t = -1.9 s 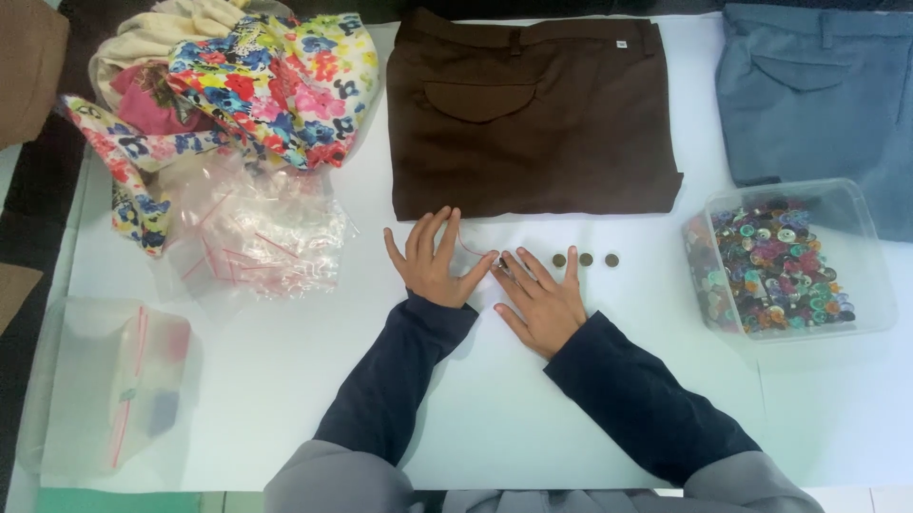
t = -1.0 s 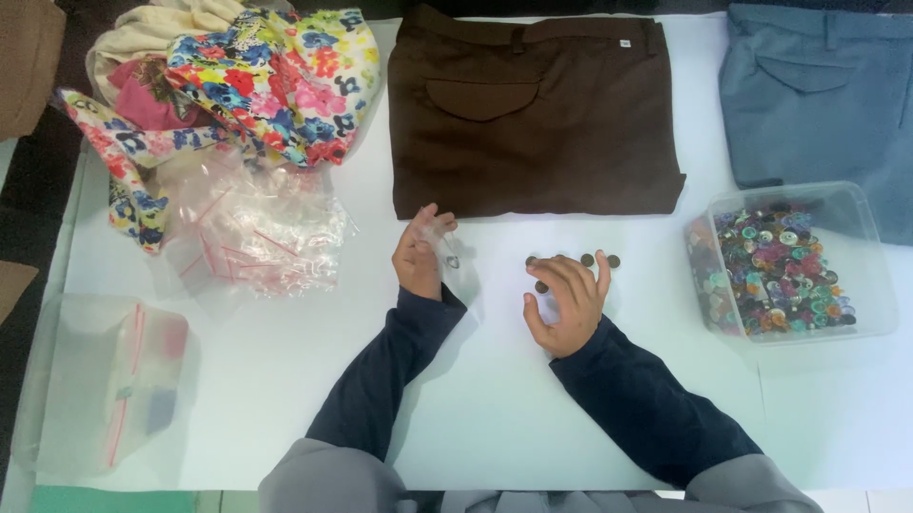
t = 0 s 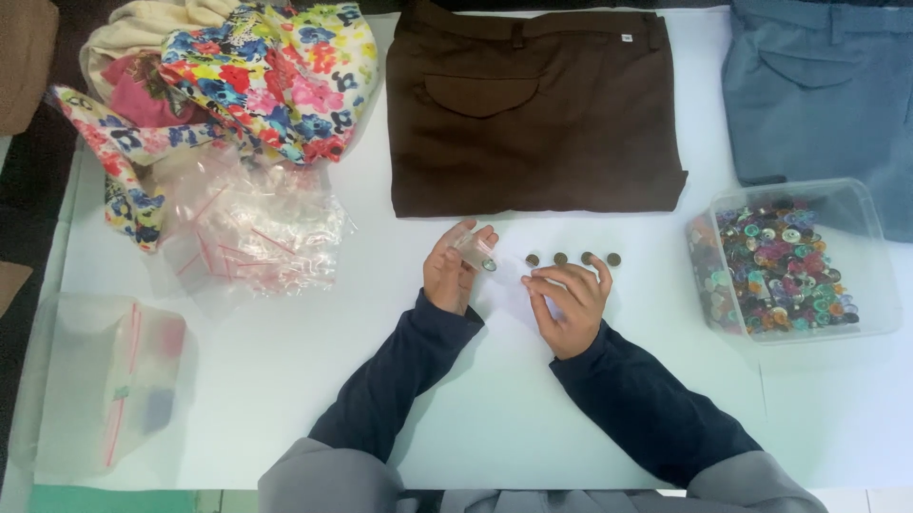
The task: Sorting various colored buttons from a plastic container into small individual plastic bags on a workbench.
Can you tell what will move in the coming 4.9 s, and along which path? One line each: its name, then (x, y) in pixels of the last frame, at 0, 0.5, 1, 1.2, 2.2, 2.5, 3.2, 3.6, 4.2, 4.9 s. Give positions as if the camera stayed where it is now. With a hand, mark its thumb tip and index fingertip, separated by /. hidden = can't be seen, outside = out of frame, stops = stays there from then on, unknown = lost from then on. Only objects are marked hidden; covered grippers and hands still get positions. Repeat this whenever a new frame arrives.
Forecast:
small clear zip bag: (475, 252) (490, 287) (492, 265) (494, 260) (492, 276) (441, 256) (515, 291) (462, 269) (525, 282) (549, 284)
dark brown button: hidden hidden hidden hidden hidden hidden hidden (574, 285) (589, 305) (568, 285)
left hand: (444, 248)/(469, 223) (524, 328)/(477, 250) (523, 281)/(491, 235) (521, 274)/(495, 229) (526, 293)/(495, 239) (462, 264)/(417, 225) (543, 313)/(529, 261) (497, 264)/(448, 224) (554, 305)/(522, 253) (581, 306)/(563, 249)
right hand: (529, 281)/(523, 282) (492, 320)/(518, 276) (527, 277)/(532, 259) (526, 278)/(522, 269) (542, 279)/(543, 274) (537, 280)/(543, 263) (541, 293)/(556, 280) (565, 282)/(578, 264) (577, 305)/(580, 296) (581, 291)/(578, 284)

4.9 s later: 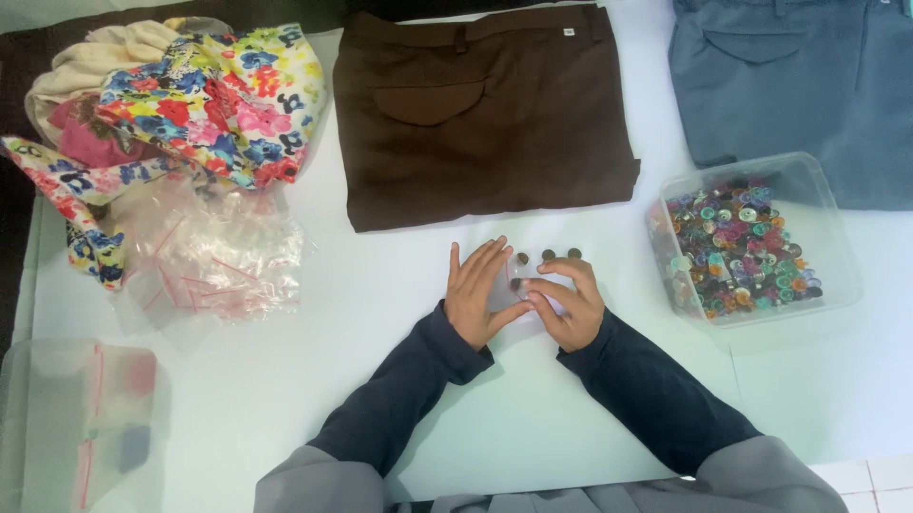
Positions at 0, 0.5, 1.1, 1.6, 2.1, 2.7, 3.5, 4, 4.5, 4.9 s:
small clear zip bag: (502, 285) (454, 270) (499, 288) (473, 277) (491, 287) (443, 278) (504, 299) (466, 277) (503, 292) (510, 298)
dark brown button: (522, 258) (523, 271) (525, 288) hidden hidden hidden hidden hidden hidden hidden
dark brown button: (548, 255) (548, 255) (548, 255) (548, 255) (548, 255) (535, 273) (516, 303) hidden hidden hidden
dark brown button: (573, 254) (573, 254) (573, 254) (573, 254) (573, 254) (573, 254) (573, 254) (559, 268) (542, 285) (527, 301)
left hand: (536, 304)/(512, 249) (489, 271)/(438, 227) (526, 312)/(504, 252) (496, 287)/(464, 240) (521, 306)/(502, 254) (470, 291)/(423, 240) (527, 324)/(523, 273) (492, 288)/(447, 241) (526, 319)/(512, 263) (529, 325)/(520, 275)
right hand: (531, 289)/(528, 283) (524, 285)/(511, 278) (528, 291)/(521, 280) (490, 316)/(490, 295) (540, 286)/(544, 284) (540, 282)/(524, 252) (515, 304)/(520, 300) (540, 273)/(540, 241) (541, 289)/(536, 271) (521, 308)/(530, 291)

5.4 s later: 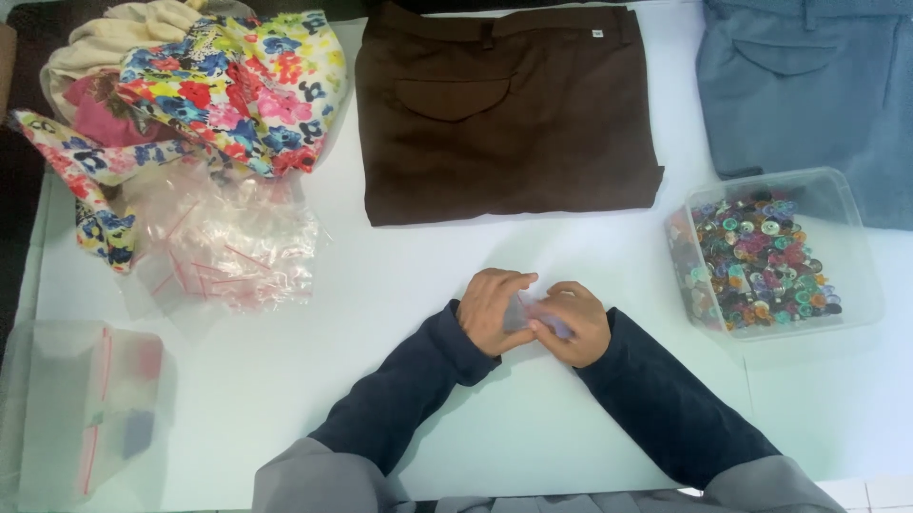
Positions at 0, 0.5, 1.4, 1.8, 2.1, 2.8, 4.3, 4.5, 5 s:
small clear zip bag: (531, 311) (526, 278) (485, 221) (482, 233) (488, 242) (488, 241) (502, 249) (505, 261) (504, 277)
left hand: (546, 329)/(535, 278) (527, 289)/(519, 278) (492, 257)/(483, 237) (507, 268)/(496, 242) (509, 271)/(498, 254) (502, 267)/(495, 259) (506, 267)/(502, 262) (504, 270)/(505, 263) (506, 274)/(506, 266)
right hand: (525, 324)/(528, 309) (551, 289)/(548, 270) (509, 256)/(507, 250) (514, 254)/(518, 244) (506, 274)/(517, 255) (509, 268)/(515, 262) (515, 267)/(517, 251) (514, 266)/(516, 254) (519, 268)/(521, 267)

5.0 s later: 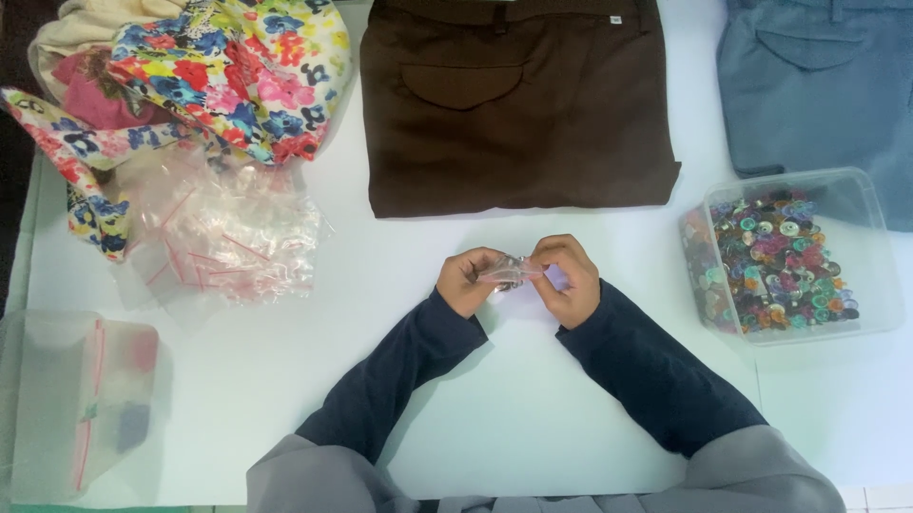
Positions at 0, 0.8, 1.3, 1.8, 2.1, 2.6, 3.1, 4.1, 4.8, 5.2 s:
small clear zip bag: (511, 272) (517, 270) (520, 267) (516, 270) (521, 267) (513, 260) (522, 270) (525, 269) (538, 243) (547, 235)
left hand: (512, 270)/(513, 261) (512, 275)/(516, 255) (511, 266)/(513, 256) (516, 270)/(518, 245) (514, 273)/(514, 252) (508, 257)/(510, 251) (518, 269)/(509, 250) stops
right hand: (527, 263)/(530, 263) (526, 267)/(527, 264) (527, 272)/(528, 270) (523, 268)/(523, 251) (525, 266)/(525, 256) (519, 268)/(527, 259) (525, 268)/(523, 255) (527, 259)/(526, 253) (539, 249)/(543, 230) (548, 240)/(551, 220)

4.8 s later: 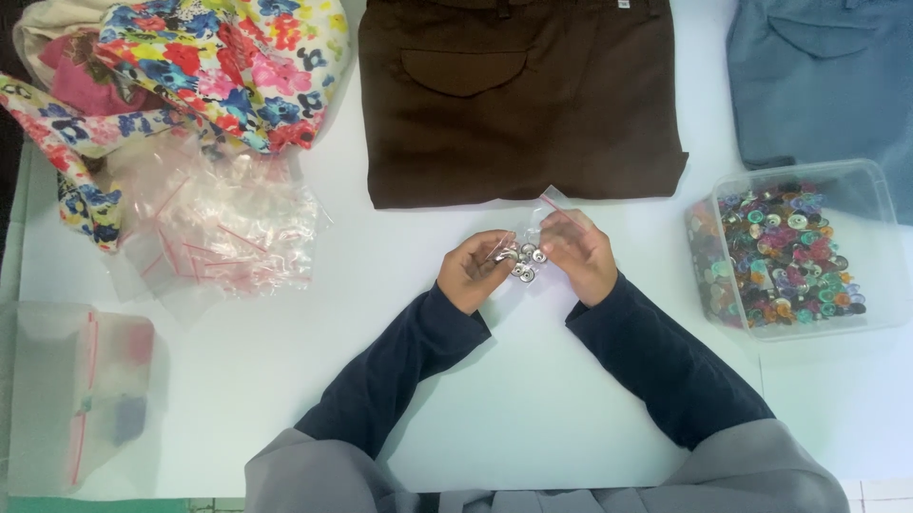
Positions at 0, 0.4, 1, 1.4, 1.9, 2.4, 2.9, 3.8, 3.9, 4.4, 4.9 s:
small clear zip bag: (538, 237) (547, 228) (552, 244) (554, 258) (550, 257) (549, 251) (537, 237) (538, 238) (535, 239) (528, 231) (524, 234)
left hand: (515, 260)/(511, 234) (510, 255)/(509, 237) (506, 258)/(508, 242) (508, 263)/(510, 258) (514, 271)/(514, 260) (516, 265)/(512, 248) (527, 277)/(515, 244) (530, 275)/(519, 247) (531, 275)/(520, 251) (529, 271)/(516, 243) (521, 262)/(515, 251)
right hand: (539, 242)/(543, 223) (548, 234)/(552, 213) (530, 258)/(530, 238) (525, 268)/(527, 252) (524, 263)/(522, 248) (529, 262)/(528, 239) (530, 252)/(531, 242) stops

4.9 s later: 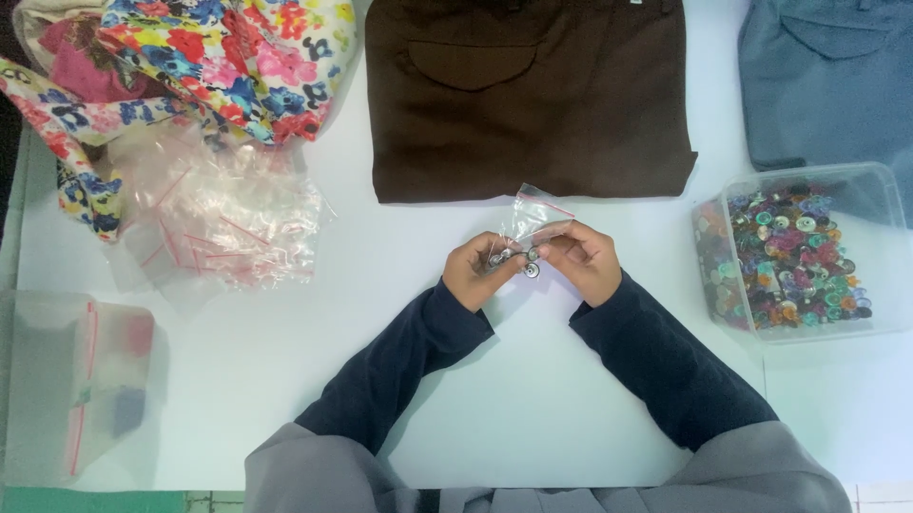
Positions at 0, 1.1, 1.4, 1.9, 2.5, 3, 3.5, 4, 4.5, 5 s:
small clear zip bag: (529, 231) (534, 223) (531, 239) (536, 233) (543, 253) (519, 275) (524, 271) (526, 274) (525, 284) (524, 291)
left hand: (526, 259)/(520, 247) (527, 261)/(521, 234) (528, 261)/(518, 232) (529, 271)/(523, 248) (532, 267)/(533, 255) (510, 267)/(511, 262) (505, 240)/(506, 244) (512, 241)/(510, 244) (521, 252)/(517, 250) (529, 262)/(524, 263)
right hand: (538, 247)/(537, 232) (545, 240)/(544, 233) (542, 242)/(541, 231) (544, 244)/(541, 230) (543, 249)/(539, 235) (540, 253)/(533, 249) (541, 240)/(537, 239) (546, 238)/(548, 246) (531, 255)/(533, 252) (529, 257)/(528, 254)

